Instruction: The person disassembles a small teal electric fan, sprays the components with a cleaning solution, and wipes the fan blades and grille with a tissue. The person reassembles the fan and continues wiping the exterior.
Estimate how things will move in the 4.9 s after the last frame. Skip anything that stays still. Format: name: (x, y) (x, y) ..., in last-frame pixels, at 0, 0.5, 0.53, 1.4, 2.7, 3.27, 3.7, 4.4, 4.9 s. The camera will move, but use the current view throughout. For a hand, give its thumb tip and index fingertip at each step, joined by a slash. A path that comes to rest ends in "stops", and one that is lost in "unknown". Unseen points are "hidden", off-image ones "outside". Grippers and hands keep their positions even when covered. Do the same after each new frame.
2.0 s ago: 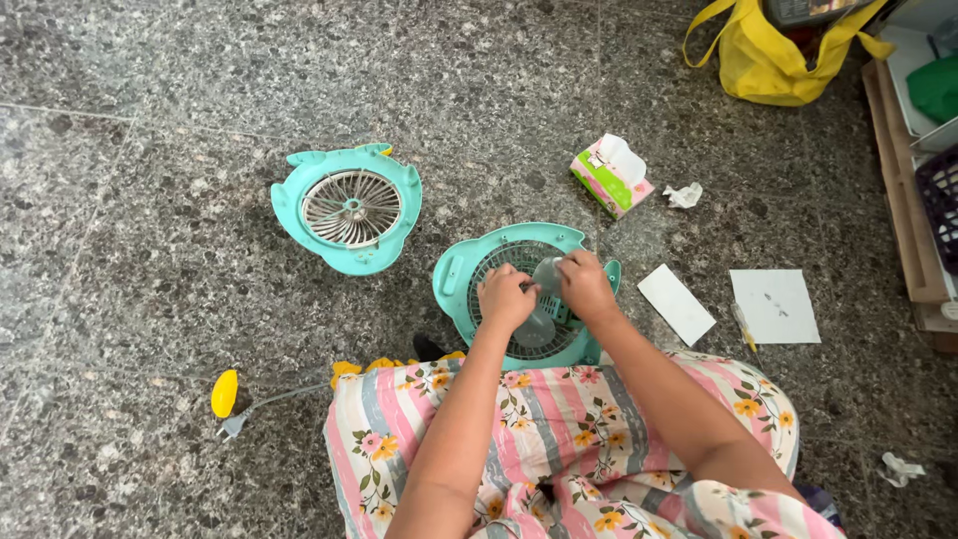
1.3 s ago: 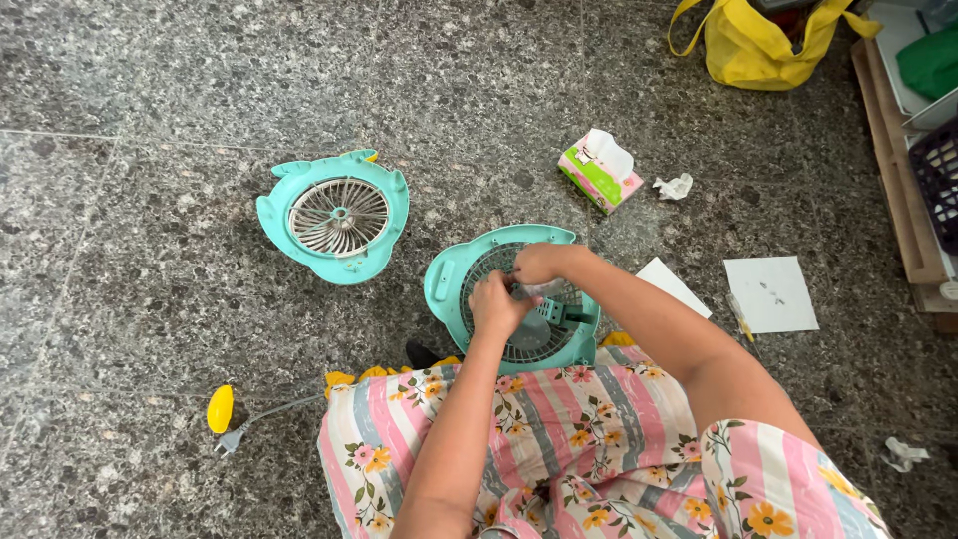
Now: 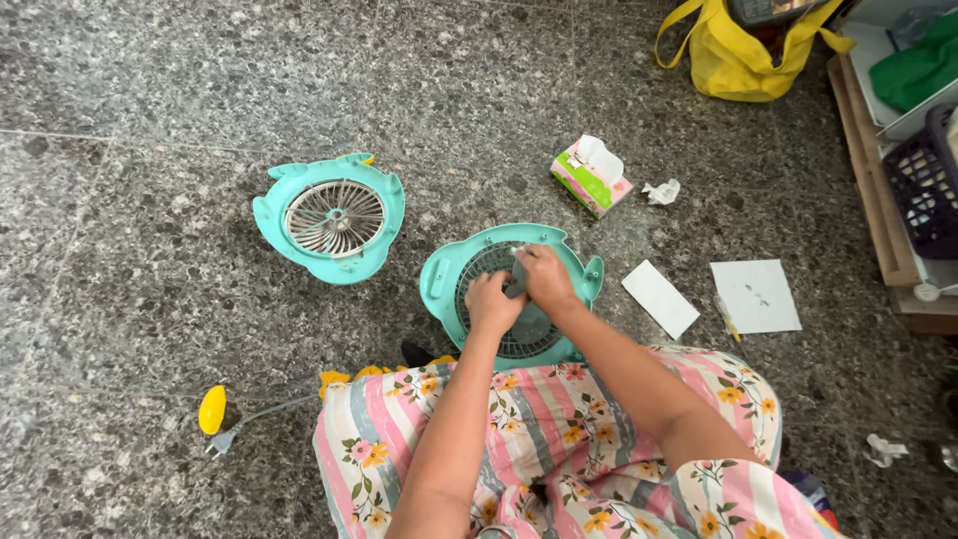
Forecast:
small crumpled tissue wad: (519, 252) (527, 248) (523, 247) (559, 250) (562, 261) (535, 301) (538, 286) (543, 257) (553, 271)
right hand: (528, 265)/(517, 254) (545, 257)/(529, 249) (541, 255)/(524, 248) (563, 252)/(550, 243) (572, 273)/(559, 267) (534, 294)/(529, 292) (536, 305)/(554, 301) (555, 265)/(550, 251) (555, 278)/(557, 266)

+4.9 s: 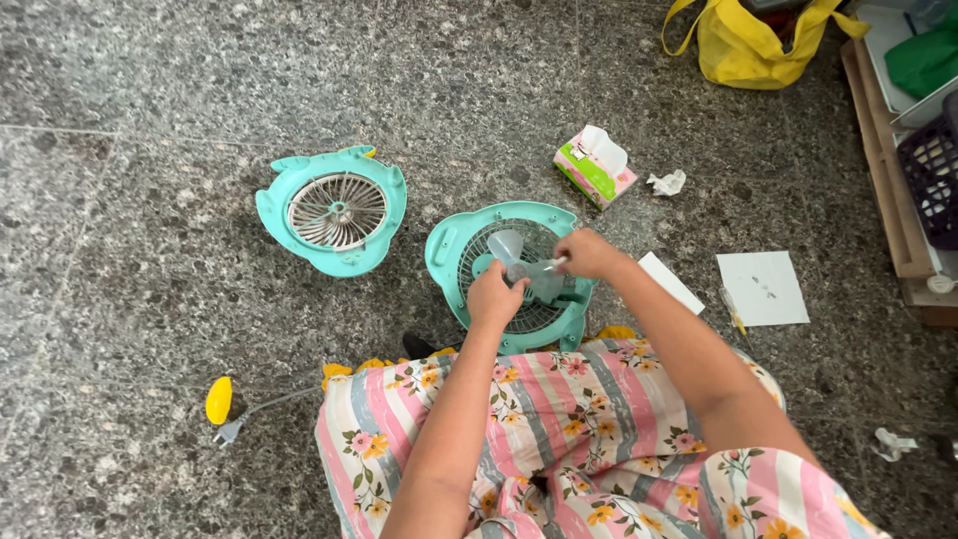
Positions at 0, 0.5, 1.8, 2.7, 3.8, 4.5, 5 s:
small crumpled tissue wad: (555, 264) (546, 260) (530, 271) (504, 253) (505, 259) hidden hidden
left hand: (528, 281)/(503, 273) (528, 281)/(503, 275) (513, 273)/(499, 267) (505, 299)/(483, 290) (478, 249)/(478, 262) (490, 286)/(483, 275) (499, 321)/(491, 281)
right hand: (558, 271)/(560, 259) (555, 271)/(547, 256) (531, 288)/(526, 284) (511, 260)/(502, 252) (513, 259)/(506, 258) (511, 313)/(507, 306) (515, 315)/(507, 303)

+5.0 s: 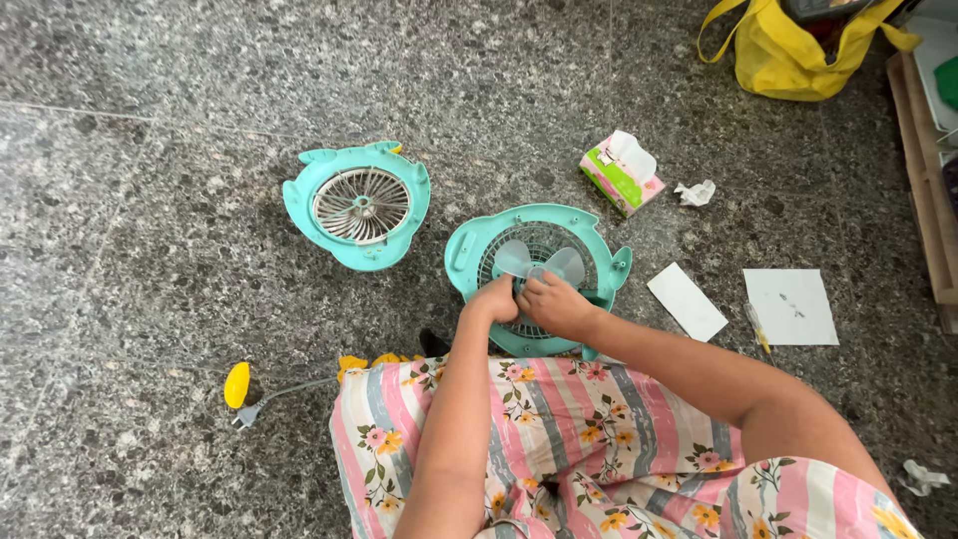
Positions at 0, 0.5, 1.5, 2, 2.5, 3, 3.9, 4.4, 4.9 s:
small crumpled tissue wad: hidden (571, 263) (541, 317) (558, 294) (549, 288) (561, 284) (570, 290) hidden hidden
left hand: (518, 318)/(512, 278) (519, 310)/(509, 269) (511, 300)/(509, 296) (502, 272)/(494, 274) (462, 255)/(447, 263) (463, 254)/(452, 266) (466, 252)/(455, 266) stops
right hand: (536, 312)/(528, 300) (583, 282)/(569, 274) (554, 323)/(544, 317) (571, 297)/(557, 288) (560, 307)/(549, 294) (567, 292)/(560, 278) (579, 297)/(573, 296) (569, 304)/(564, 300) (561, 310)/(560, 307)

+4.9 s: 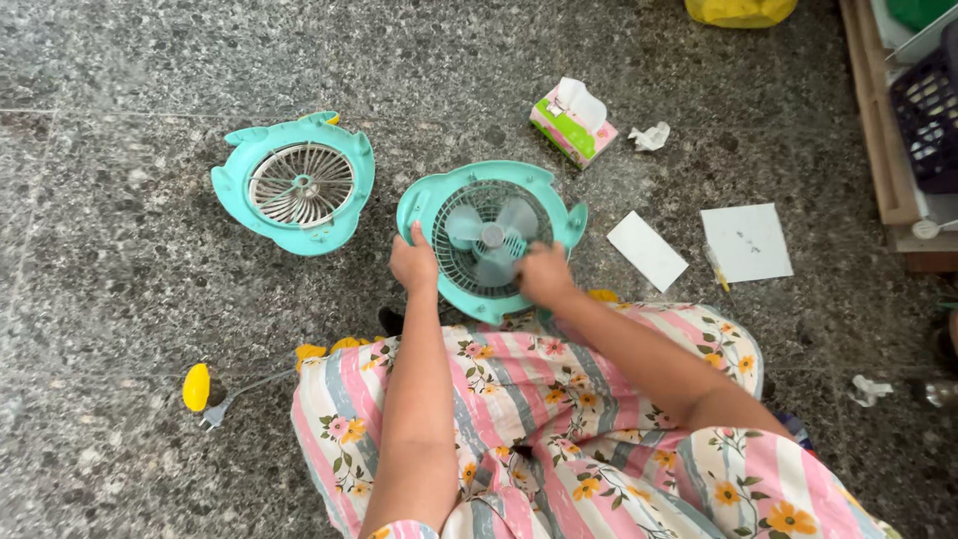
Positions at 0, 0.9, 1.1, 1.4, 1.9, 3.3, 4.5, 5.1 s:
teal fan body with blades: (491, 241) (488, 239) (490, 247) (487, 250) (473, 243) (471, 210) (441, 194) (473, 216)
small crumpled tissue wad: hidden hidden hidden (583, 241) (690, 149) stops
purple cleaner spray bottle: (792, 430) (792, 430) (792, 430) (792, 430) (792, 430) (825, 450) (895, 388) (608, 370)
left hand: (418, 224)/(412, 239) (416, 219)/(413, 235) (418, 220)/(414, 241) (411, 216)/(410, 237) (390, 218)/(391, 232) (414, 220)/(414, 219) (406, 216)/(389, 206) (423, 215)/(417, 200)
right hand: (525, 278)/(523, 276) (562, 241)/(558, 241) (565, 257)/(558, 255) (594, 232)/(587, 226) (740, 159)/(750, 143) (851, 442)/(867, 453) (888, 362)/outside (591, 343)/(606, 287)

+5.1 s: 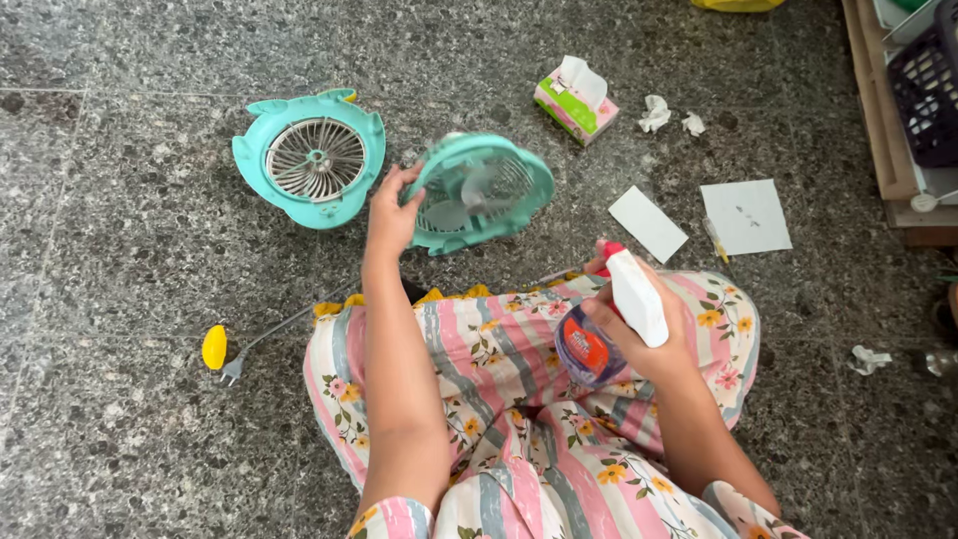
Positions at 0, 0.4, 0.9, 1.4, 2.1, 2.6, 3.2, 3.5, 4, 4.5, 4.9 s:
teal fan body with blades: (476, 192) (485, 213) (464, 200) (475, 189) (447, 175) (439, 171) (423, 160) (392, 145) (428, 156) (463, 149) (465, 145)
purple cleaner spray bottle: (606, 325) (623, 330) (622, 351) (560, 348) (541, 310) (529, 288) (554, 180) (646, 92) (648, 132) stops
folded white tissue sheet: (648, 225) (648, 225) (648, 225) (648, 225) (648, 225) (648, 225) (648, 225) (648, 225) (629, 217) (500, 141) (474, 161)
left hand: (427, 191)/(421, 175) (447, 199)/(424, 180) (481, 158)/(466, 167) (464, 165)/(471, 172) (421, 157)/(442, 164) (391, 165)/(419, 164) (370, 149)/(394, 156) (356, 144)/(356, 146) (409, 161)/(401, 151) (462, 163)/(464, 153) (469, 169)/(472, 154)
right hand: (591, 306)/(605, 251) (599, 313)/(611, 268) (584, 335)/(593, 298) (522, 311)/(527, 291) (510, 262)/(514, 239) (494, 245)/(493, 215) (539, 163)/(536, 133) (642, 65)/(668, 43) (631, 206)/(648, 197) (539, 148)/(537, 135) (492, 191)/(475, 172)

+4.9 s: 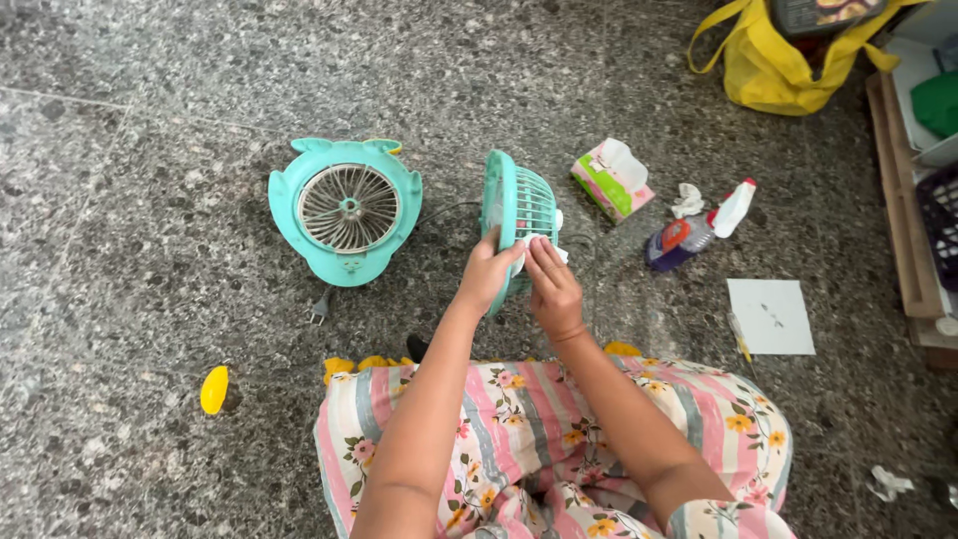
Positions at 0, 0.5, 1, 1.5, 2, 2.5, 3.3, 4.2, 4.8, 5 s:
folded white tissue sheet: (536, 253) (546, 261) (542, 250) (578, 325) (540, 320) (534, 252) (525, 273) (526, 276) (532, 275) (558, 270)
left hand: (519, 245)/(522, 230) (521, 245)/(524, 235) (522, 247)/(527, 239) (529, 302)/(527, 273) (523, 309)/(529, 296) (509, 264)/(493, 260) (514, 262)/(502, 262) (514, 253)/(503, 259) stops
right hand: (540, 271)/(526, 251) (553, 269)/(547, 257) (539, 274)/(532, 264) (577, 308)/(565, 304) (533, 310)/(532, 290) (536, 269)/(528, 249) (539, 277)/(525, 264) (544, 283)/(533, 269) (541, 286)/(530, 276) (547, 281)/(537, 268)

